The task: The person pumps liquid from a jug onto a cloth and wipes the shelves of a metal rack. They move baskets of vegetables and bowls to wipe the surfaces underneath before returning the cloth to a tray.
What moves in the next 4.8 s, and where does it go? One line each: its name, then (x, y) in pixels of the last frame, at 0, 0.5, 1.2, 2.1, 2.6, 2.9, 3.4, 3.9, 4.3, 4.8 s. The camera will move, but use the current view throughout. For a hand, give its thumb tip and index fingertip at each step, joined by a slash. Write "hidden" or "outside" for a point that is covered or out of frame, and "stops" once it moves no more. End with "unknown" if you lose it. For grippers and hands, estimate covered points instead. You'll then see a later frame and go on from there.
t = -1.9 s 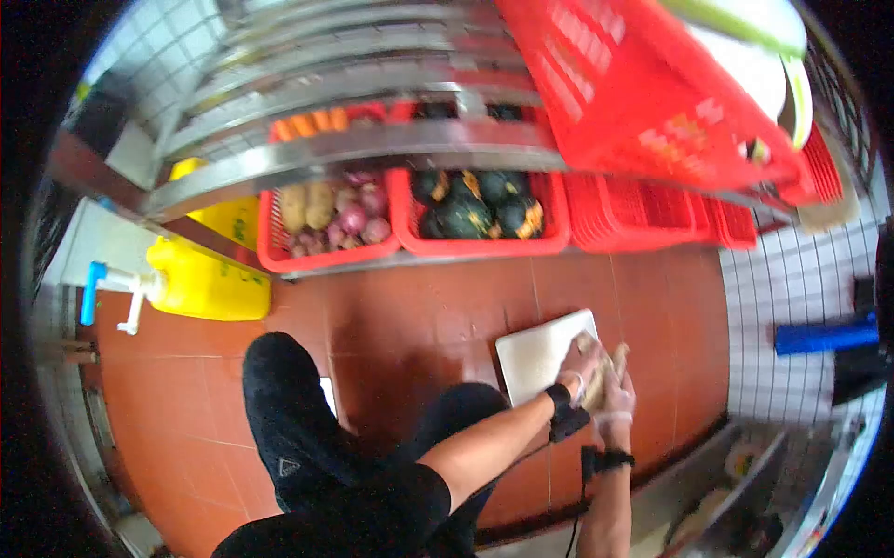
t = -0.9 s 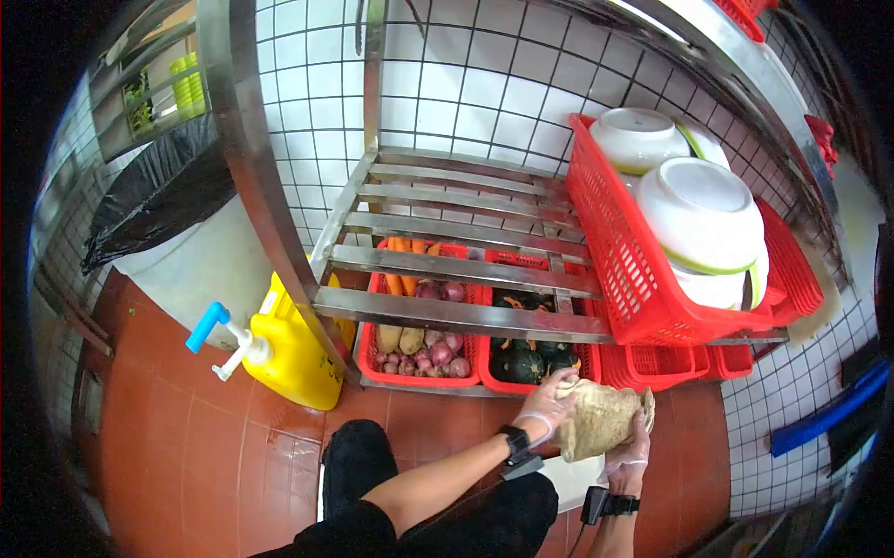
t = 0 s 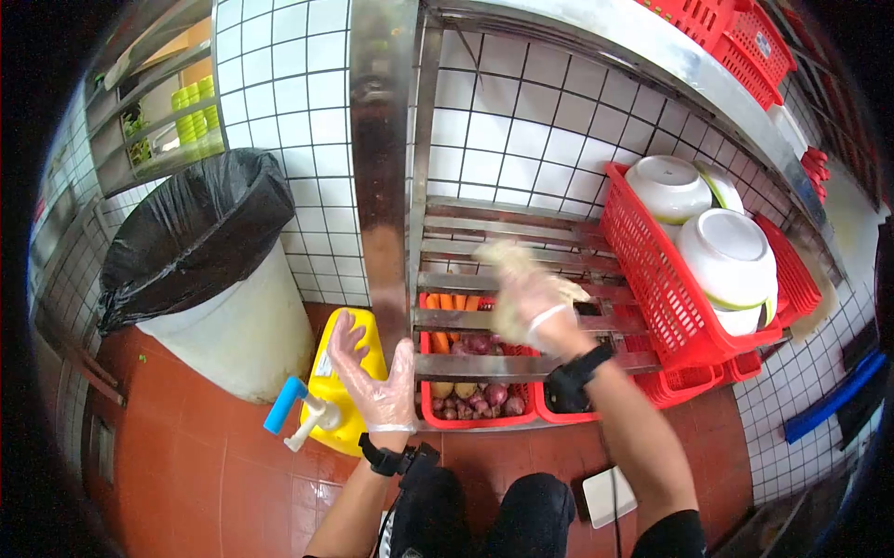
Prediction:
beige cloth: (525, 286) (483, 309) (433, 302) (583, 317) (447, 318) (457, 317) (597, 327) (577, 282) (529, 287) (439, 272)
left hand: (403, 344)/(348, 317) (412, 317)/(393, 300) (413, 317)/(400, 304) (416, 316)/(403, 314) (418, 319)/(397, 316) (413, 318)/(395, 312) (414, 317)/(400, 313) (416, 321)/(399, 314) (415, 324)/(397, 314) (429, 330)/(387, 302)
right hand: (502, 278)/(494, 252) (513, 341)/(504, 307) (444, 323)/(429, 313) (600, 322)/(597, 309) (455, 324)/(455, 316) (470, 318)/(468, 314) (610, 314)/(608, 313) (592, 263)/(591, 259) (527, 274)/(521, 272) (424, 255)/(422, 251)

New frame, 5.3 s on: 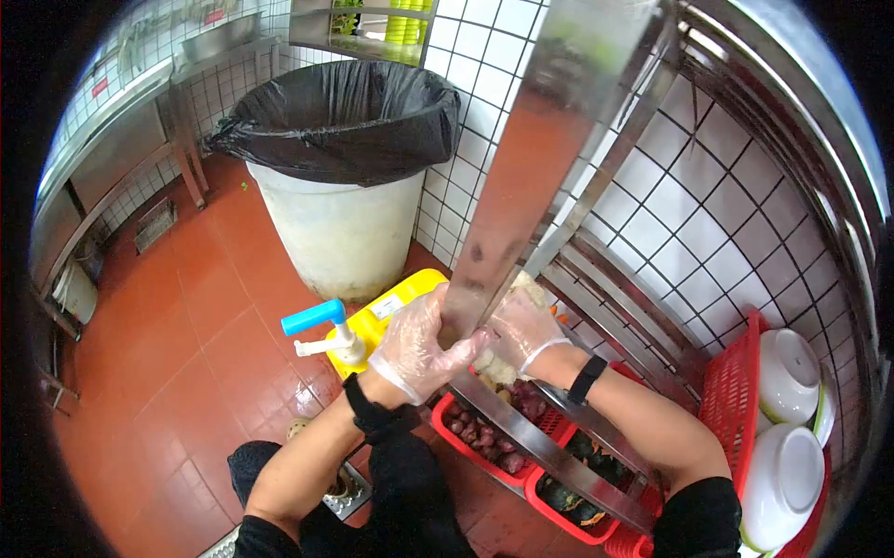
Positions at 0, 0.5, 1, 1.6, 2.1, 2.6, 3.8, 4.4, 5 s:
beige cloth: (506, 335) (534, 303) (524, 297) (510, 291) (536, 276) (562, 250) (624, 305) (645, 322) (664, 338)
right hand: (487, 334)/(481, 320) (534, 280)/(530, 272) (465, 317)/(452, 308) (471, 334)/(462, 310) (544, 246)/(540, 237) (572, 244)/(563, 234) (627, 307)/(624, 297) (564, 253)/(563, 243) (657, 338)/(659, 326)

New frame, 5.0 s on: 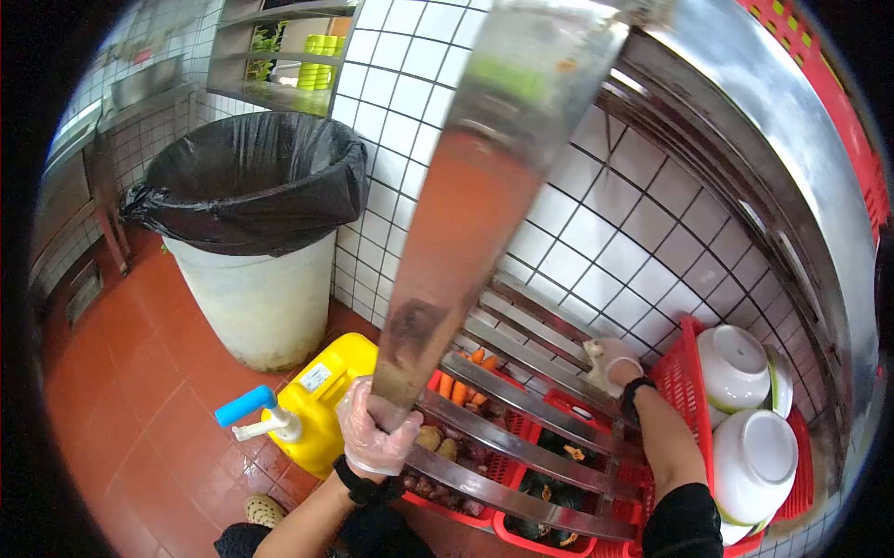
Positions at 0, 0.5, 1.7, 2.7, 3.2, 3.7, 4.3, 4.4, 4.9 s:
beige cloth: (598, 363) hidden (536, 310) (615, 382) (486, 306) (488, 331) (507, 351) (510, 355) (525, 371)
left hand: (418, 414)/(389, 383) (420, 424)/(386, 383) (415, 421)/(389, 393) (392, 417)/(376, 394) (404, 418)/(379, 388) (402, 414)/(384, 394) (418, 420)/(381, 378) stops
right hand: (591, 364)/(591, 352) (500, 271)/(505, 273) (536, 306)/(544, 304) (603, 377)/(608, 369) (483, 295)/(485, 293) (497, 338)/(488, 334) (459, 314)/(450, 307) (462, 311)/(452, 306) (519, 356)/(511, 347)

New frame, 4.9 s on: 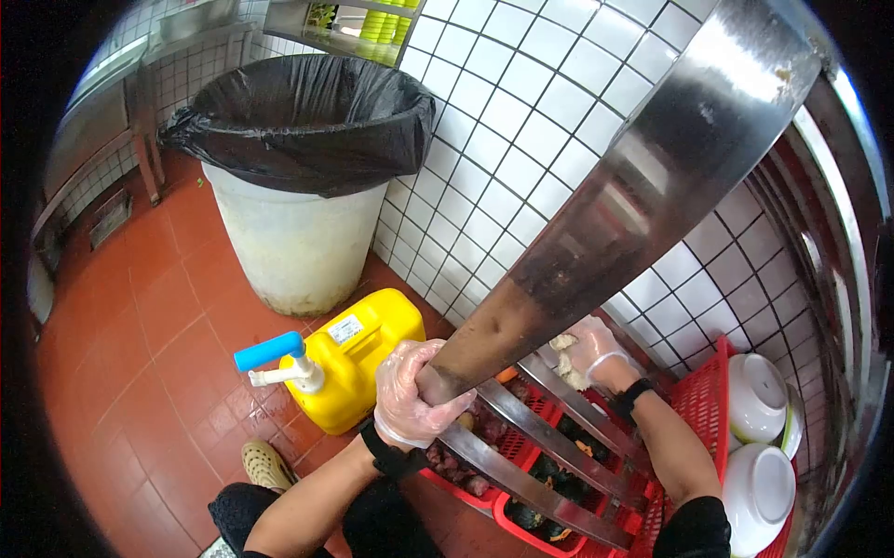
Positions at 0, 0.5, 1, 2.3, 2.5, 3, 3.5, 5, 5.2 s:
beige cloth: (567, 359) (498, 300) (484, 338) (486, 318) (501, 308) (540, 291) (604, 351) (512, 318) (530, 317)
left hand: (468, 394)/(444, 347) (460, 392)/(442, 359) (452, 403)/(443, 365) (452, 388)/(434, 369) (456, 389)/(433, 383) (451, 397)/(438, 353) (457, 390)/(439, 350) stops
right hand: (565, 342)/(558, 331) (514, 304)/(497, 291) (469, 393)/(453, 387) (481, 357)/(469, 352) (509, 300)/(503, 295) (545, 263)/(544, 261) (610, 344)/(607, 340) (527, 309)/(515, 292) (542, 331)/(536, 317)

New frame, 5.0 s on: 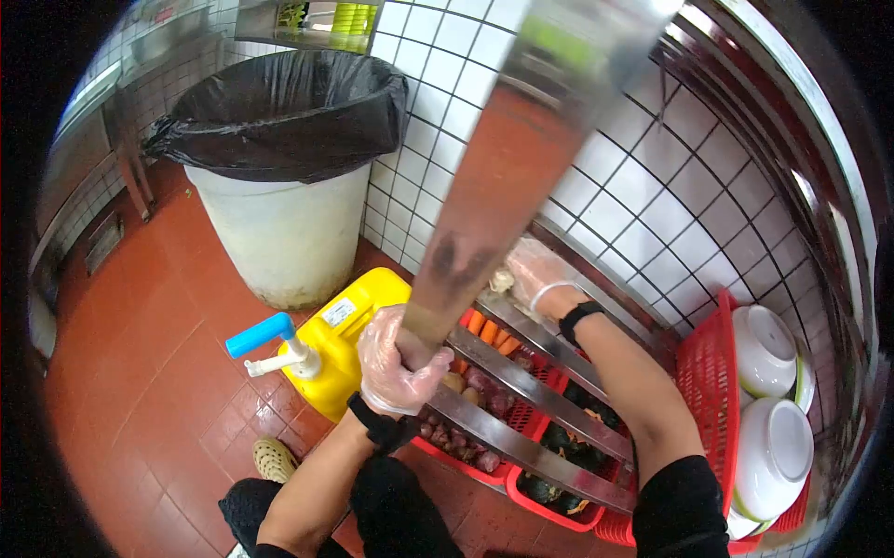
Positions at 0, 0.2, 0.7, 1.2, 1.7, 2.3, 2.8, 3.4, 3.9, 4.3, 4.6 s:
beige cloth: (501, 282) (520, 278) (551, 310) (554, 308) (521, 289) (610, 307) (606, 308) (601, 309) (603, 313) (604, 316) (537, 229)
right hand: (516, 271)/(502, 255) (533, 292)/(526, 278) (564, 315)/(553, 306) (560, 307)/(556, 291) (502, 248)/(509, 237) (613, 300)/(608, 283) (533, 257)/(524, 251) (608, 314)/(600, 306) (548, 263)/(538, 255) (597, 290)/(596, 281) (545, 228)/(540, 223)

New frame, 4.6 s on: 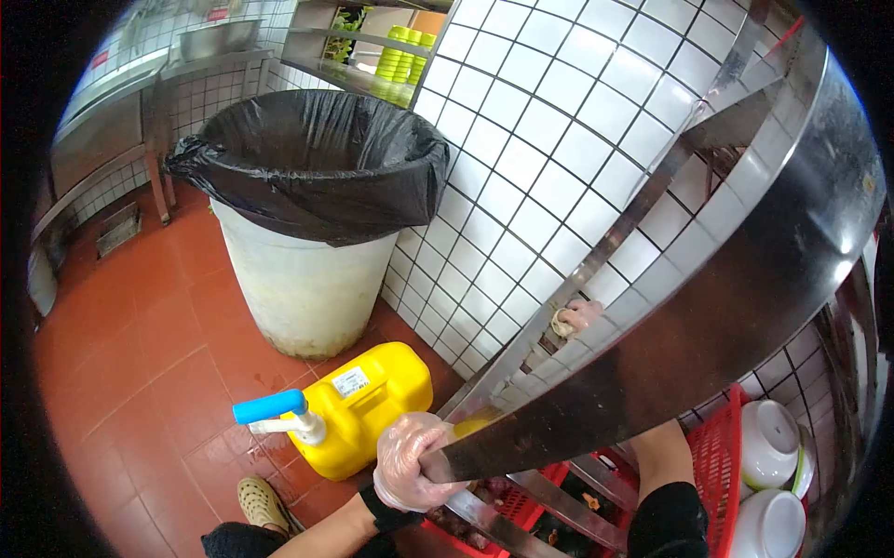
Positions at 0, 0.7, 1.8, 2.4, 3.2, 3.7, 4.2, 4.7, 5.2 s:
beige cloth: (563, 324) hidden hidden (628, 379) hidden hidden (658, 417) (621, 374) (518, 380)
left hand: (474, 467)/(446, 433) (470, 468)/(446, 431) (474, 466)/(447, 432) (463, 465)/(442, 431) (460, 471)/(441, 432) (452, 464)/(432, 431) (453, 466)/(420, 442) (453, 458)/(437, 436) (453, 460)/(440, 440)
right hand: (570, 324)/(566, 318) (613, 367)/(614, 357) (604, 337)/(598, 327) (635, 372)/(629, 363) (615, 374)/(617, 363) (617, 364)/(614, 355) (656, 409)/(667, 401) (622, 359)/(621, 352) (527, 389)/(510, 373)

